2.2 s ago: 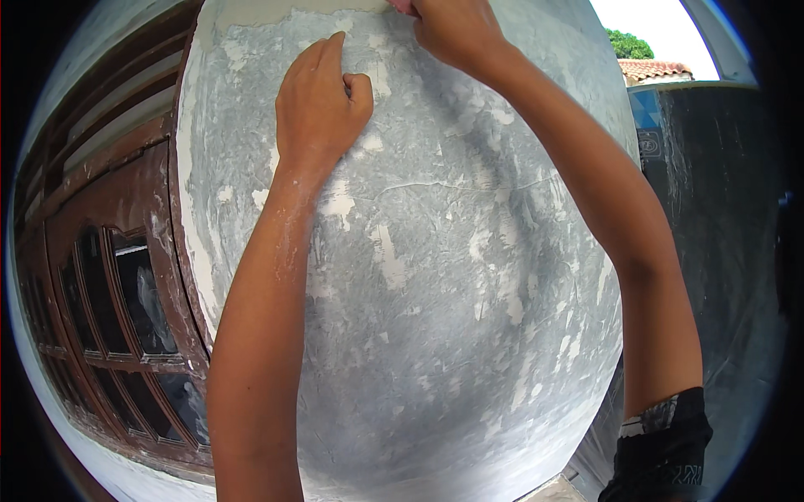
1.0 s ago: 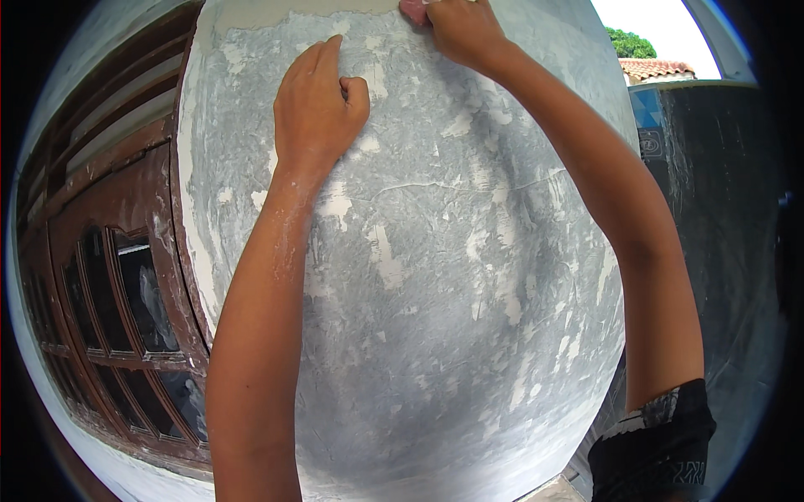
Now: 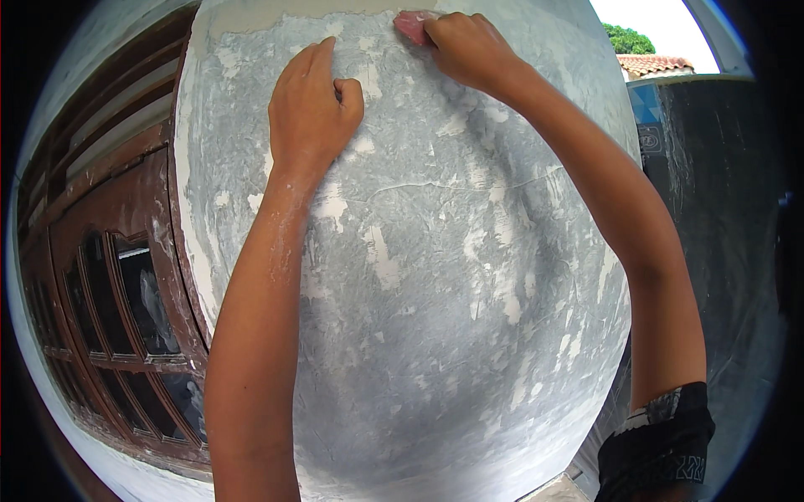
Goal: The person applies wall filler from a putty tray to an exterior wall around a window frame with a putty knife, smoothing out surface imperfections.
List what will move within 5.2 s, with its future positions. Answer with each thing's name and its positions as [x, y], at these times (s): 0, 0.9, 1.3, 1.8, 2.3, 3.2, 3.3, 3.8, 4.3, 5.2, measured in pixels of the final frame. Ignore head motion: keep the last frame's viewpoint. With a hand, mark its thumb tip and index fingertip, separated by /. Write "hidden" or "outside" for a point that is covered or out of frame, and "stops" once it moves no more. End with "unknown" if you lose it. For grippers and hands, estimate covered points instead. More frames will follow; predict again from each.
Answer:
red plastic putty knife: [416, 26] [426, 20] [419, 5] [412, 6] [404, 11] [423, 6] [420, 24] [510, 275] [572, 436] outside
right hand: [434, 31]/[431, 34] [454, 37]/[449, 37] [427, 14]/[428, 13] [427, 19]/[422, 17] [413, 20]/[410, 17] [436, 10]/[427, 6] [437, 43]/[428, 42] [527, 291]/[523, 298] [582, 435]/[572, 441] outside

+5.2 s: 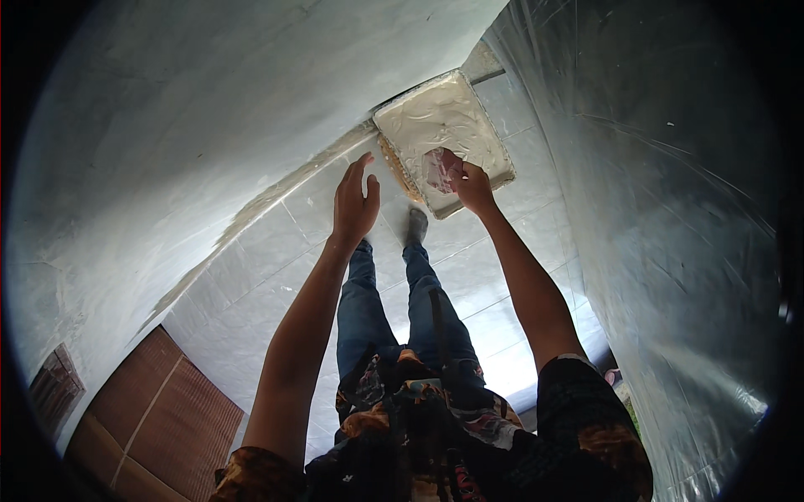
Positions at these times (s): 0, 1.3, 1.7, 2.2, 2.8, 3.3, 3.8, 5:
red plastic putty knife: [442, 169] [432, 183] [426, 187] [425, 176] [428, 181] [440, 176] [431, 115] hidden
left hand: [371, 178]/[369, 154] [364, 232]/[366, 212] stops
right hand: [449, 170]/[451, 172] [441, 185]/[442, 188] [433, 190]/[434, 191] [434, 181]/[435, 179] [433, 180]/[434, 179] [449, 173]/[444, 173] [472, 128]/[444, 114] unknown

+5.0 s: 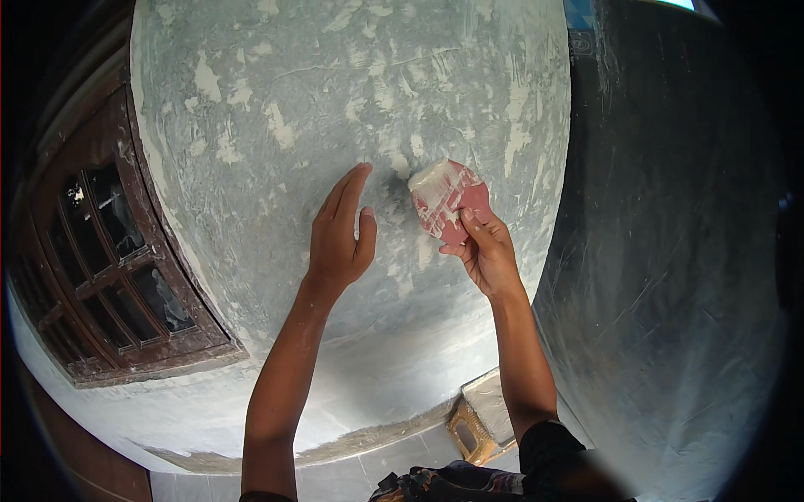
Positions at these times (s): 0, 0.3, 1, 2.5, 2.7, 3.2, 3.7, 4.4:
red plastic putty knife: [448, 201] [448, 127] outside outside outside outside outside outside
left hand: [365, 213]/[368, 173] [341, 145]/[343, 104] outside stops
right hand: [469, 210]/[450, 206] [459, 139]/[443, 136] outside outside outside outside outside outside

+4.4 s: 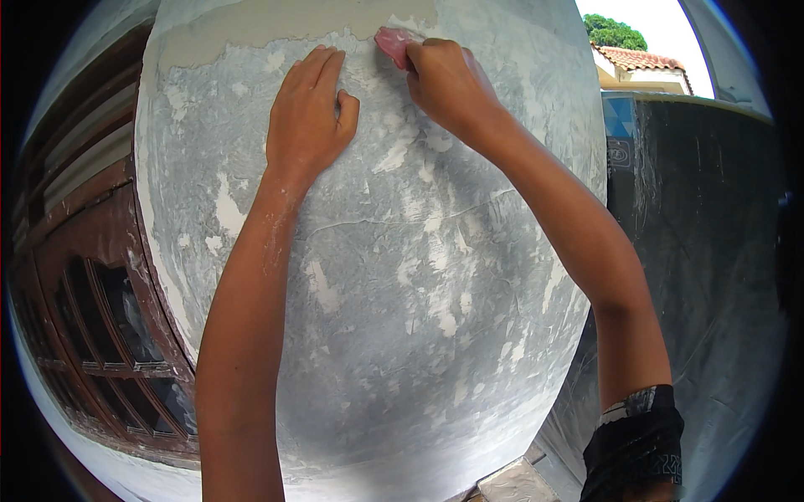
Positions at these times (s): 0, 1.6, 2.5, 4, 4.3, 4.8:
red plastic putty knife: [398, 46] [396, 15] [430, 11] [367, 44] [424, 17] [414, 30]
right hand: [424, 59]/[410, 56] [411, 27]/[405, 22] [435, 19]/[437, 24] [389, 61]/[380, 60] [434, 23]/[431, 26] [424, 42]/[421, 40]

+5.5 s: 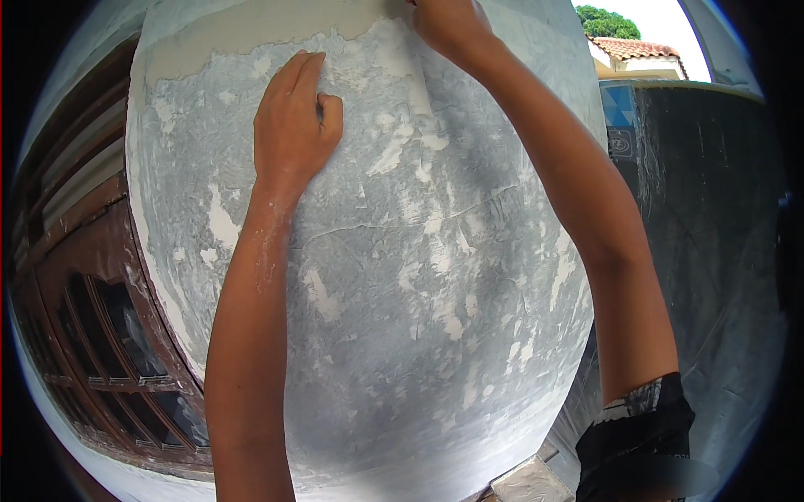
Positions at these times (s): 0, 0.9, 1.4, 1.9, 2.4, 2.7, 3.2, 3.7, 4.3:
red plastic putty knife: [411, 1] [401, 5] [412, 4] [416, 8] [421, 12] [392, 19] [392, 14] [399, 15] [406, 16]
right hand: [408, 7]/[406, 11] [404, 13]/[399, 13] outside/[409, 6] [416, 8]/[413, 12] [423, 6]/[419, 7] [414, 47]/[401, 42] [401, 26]/[392, 23] [390, 3]/[386, 3] [420, 27]/[415, 25]

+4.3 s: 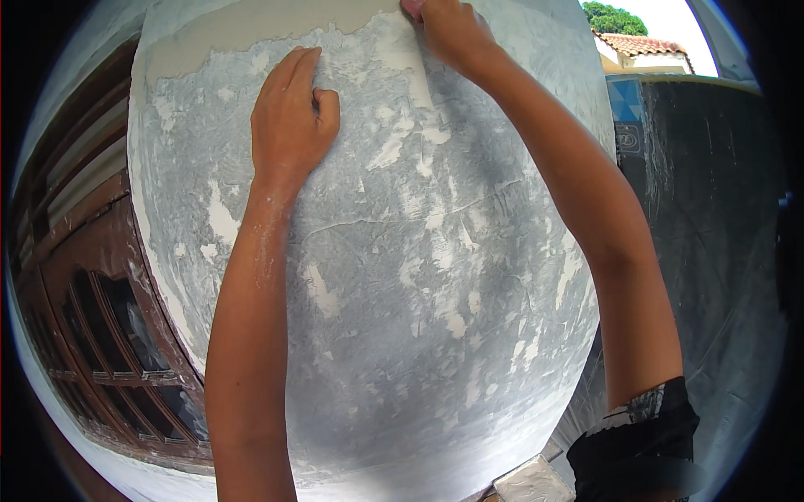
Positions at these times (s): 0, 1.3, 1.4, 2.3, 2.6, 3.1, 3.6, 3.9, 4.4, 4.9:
red plastic putty knife: [412, 8] outside [408, 14] [394, 19] outside [419, 2] [391, 6] [386, 2] outside outside
right hand: [427, 19]/[421, 17] outside [422, 25]/[414, 22] [403, 31]/[397, 28] outside [412, 2]/[411, 4] [404, 15]/[399, 15] [399, 14]/[388, 13] outside [416, 4]/[410, 3]

